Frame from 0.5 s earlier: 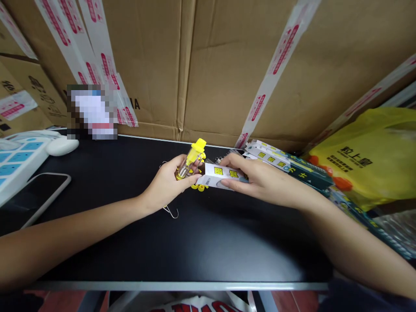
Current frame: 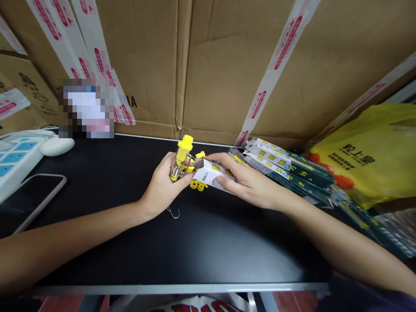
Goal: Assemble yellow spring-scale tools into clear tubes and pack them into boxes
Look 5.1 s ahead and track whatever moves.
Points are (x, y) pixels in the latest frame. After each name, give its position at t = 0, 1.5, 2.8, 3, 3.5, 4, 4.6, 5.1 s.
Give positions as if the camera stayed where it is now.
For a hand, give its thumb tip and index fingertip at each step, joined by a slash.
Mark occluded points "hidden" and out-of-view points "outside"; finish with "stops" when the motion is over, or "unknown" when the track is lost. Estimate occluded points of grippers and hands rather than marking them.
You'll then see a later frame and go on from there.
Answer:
assembled yellow spring scale in clear tube: (179, 165) (192, 184) (197, 181) (198, 181) (212, 176) (209, 176) (204, 187) (202, 193)
long white and teal box: (229, 180) (246, 173) (246, 194) (245, 201) (247, 177) (240, 181) (228, 191) (222, 197)
left hand: (194, 173)/(188, 165) (204, 191)/(194, 193) (194, 201)/(205, 185) (195, 203)/(215, 182) (196, 179)/(195, 168) (198, 180)/(195, 173) (200, 190)/(197, 189) (196, 196)/(195, 197)
right hand: (218, 179)/(205, 162) (224, 183)/(219, 170) (210, 207)/(207, 193) (206, 207)/(202, 193) (225, 185)/(218, 176) (221, 189)/(213, 170) (210, 202)/(208, 178) (207, 208)/(206, 189)

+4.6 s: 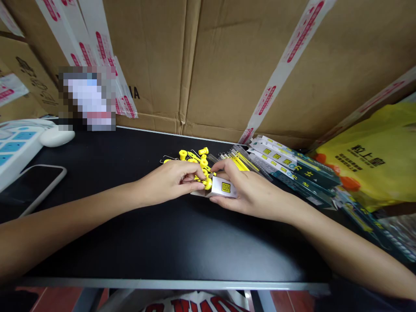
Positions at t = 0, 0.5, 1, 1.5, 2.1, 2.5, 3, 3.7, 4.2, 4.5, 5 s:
long white and teal box: (233, 189) (225, 195) (223, 186) (224, 184) (223, 183) (221, 184) (222, 183) (220, 187) (220, 187) (220, 188) (219, 191)
left hand: (204, 187)/(201, 186) (199, 192)/(198, 193) (204, 185)/(201, 187) (198, 176)/(203, 180) (200, 182)/(206, 190) (197, 182)/(197, 177) (199, 176)/(199, 174) (206, 178)/(192, 176) (207, 181)/(193, 187) (204, 179)/(192, 186) (208, 188)/(193, 193)
right hand: (214, 199)/(213, 175) (211, 205)/(210, 186) (205, 196)/(209, 177) (207, 192)/(211, 172) (203, 194)/(214, 171) (204, 195)/(201, 173) (205, 191)/(202, 175) (204, 193)/(203, 177) (205, 193)/(205, 178) (205, 194)/(208, 180) (203, 196)/(204, 183)

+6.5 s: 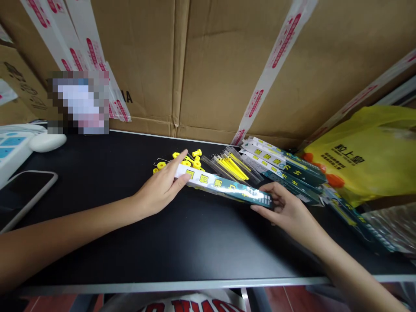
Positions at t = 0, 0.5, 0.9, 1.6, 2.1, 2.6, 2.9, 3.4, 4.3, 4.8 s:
long white and teal box: (224, 186) (194, 130) (187, 134) stops
yellow scale rod with spring: hidden hidden hidden hidden hidden (235, 155) (200, 204) (200, 192) (194, 207) (192, 201)
left hand: (190, 175)/(189, 152) (162, 123)/(156, 107) (165, 133)/(159, 121) (168, 139)/(175, 135) (179, 191)/(185, 192) (182, 189)/(190, 185) (200, 213)/(191, 203) (186, 197)/(180, 197) (189, 209)/(186, 210) (187, 203)/(184, 205)
right hand: (252, 205)/(258, 195) (221, 142)/(226, 133) (207, 141)/(211, 133) (225, 157)/(228, 160) (230, 161)/(234, 160) (234, 156)/(238, 156) (201, 204)/(206, 210) (213, 193)/(216, 191) (208, 174)/(206, 175) (205, 181)/(202, 177)

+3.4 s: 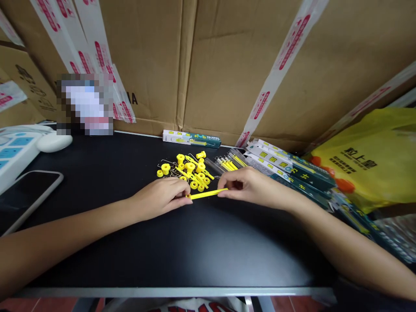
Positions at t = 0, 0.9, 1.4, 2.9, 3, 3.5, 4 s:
yellow scale rod with spring: (205, 194) (198, 210) (196, 204) (194, 196) (194, 195) (189, 197) (188, 192)
yellow round end cap: hidden hidden (207, 179) (205, 196) (205, 195) (197, 198) (184, 192)
left hand: (191, 200)/(184, 200) (194, 212)/(190, 212) (192, 205)/(188, 207) (191, 198)/(188, 202) (190, 198)/(188, 202) (190, 201)/(193, 192) (188, 194)/(190, 194)
right hand: (219, 196)/(221, 194) (213, 176)/(211, 177) (209, 183)/(207, 179) (204, 199)/(202, 197) (205, 198)/(201, 197) (199, 202)/(196, 197) (223, 166)/(220, 167)

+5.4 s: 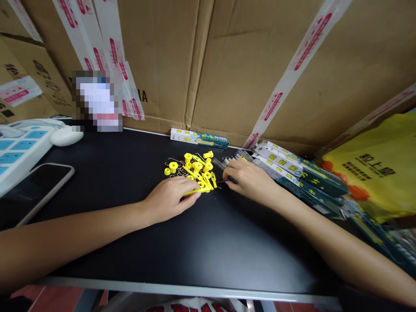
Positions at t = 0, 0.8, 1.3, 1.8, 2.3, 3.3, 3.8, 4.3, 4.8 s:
yellow scale rod with spring: (193, 192) (193, 193) (194, 192) (194, 194) (191, 192) (189, 183) (190, 180) (192, 197) (193, 200)
small metal hook: (223, 180) (223, 185) (225, 190) (206, 199) (203, 194) (202, 193) (199, 196) (201, 197) (198, 202)
left hand: (199, 194)/(196, 197) (199, 194)/(196, 198) (198, 195)/(198, 198) (199, 199)/(199, 201) (198, 195)/(193, 201) (203, 193)/(196, 194) (196, 183)/(194, 200) (203, 199)/(196, 208) (194, 202)/(192, 208)
right hand: (229, 179)/(227, 180) (229, 182)/(230, 182) (231, 187)/(230, 189) (204, 201)/(208, 197) (204, 198)/(210, 198) (204, 196)/(211, 202) (204, 192)/(209, 196) (203, 194)/(210, 199) (198, 201)/(209, 200)

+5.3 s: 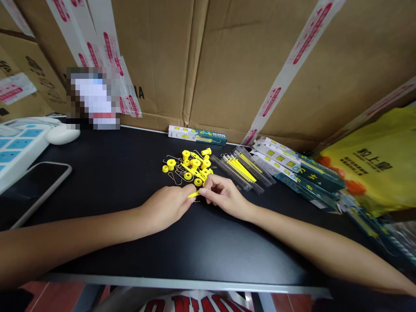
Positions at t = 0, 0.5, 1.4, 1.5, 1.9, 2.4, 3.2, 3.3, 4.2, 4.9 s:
left hand: (192, 197)/(190, 203) (195, 198)/(191, 206) (194, 196)/(188, 205) (192, 195)/(187, 204) (194, 195)/(186, 206) (194, 201)/(191, 210) stops
right hand: (198, 192)/(209, 197) (197, 193)/(210, 198) (201, 191)/(206, 196) (201, 192)/(205, 198) (199, 197)/(204, 200) (198, 199)/(208, 202) (197, 195)/(210, 200) (199, 194)/(211, 200) (199, 200)/(208, 203) (200, 201)/(201, 207)

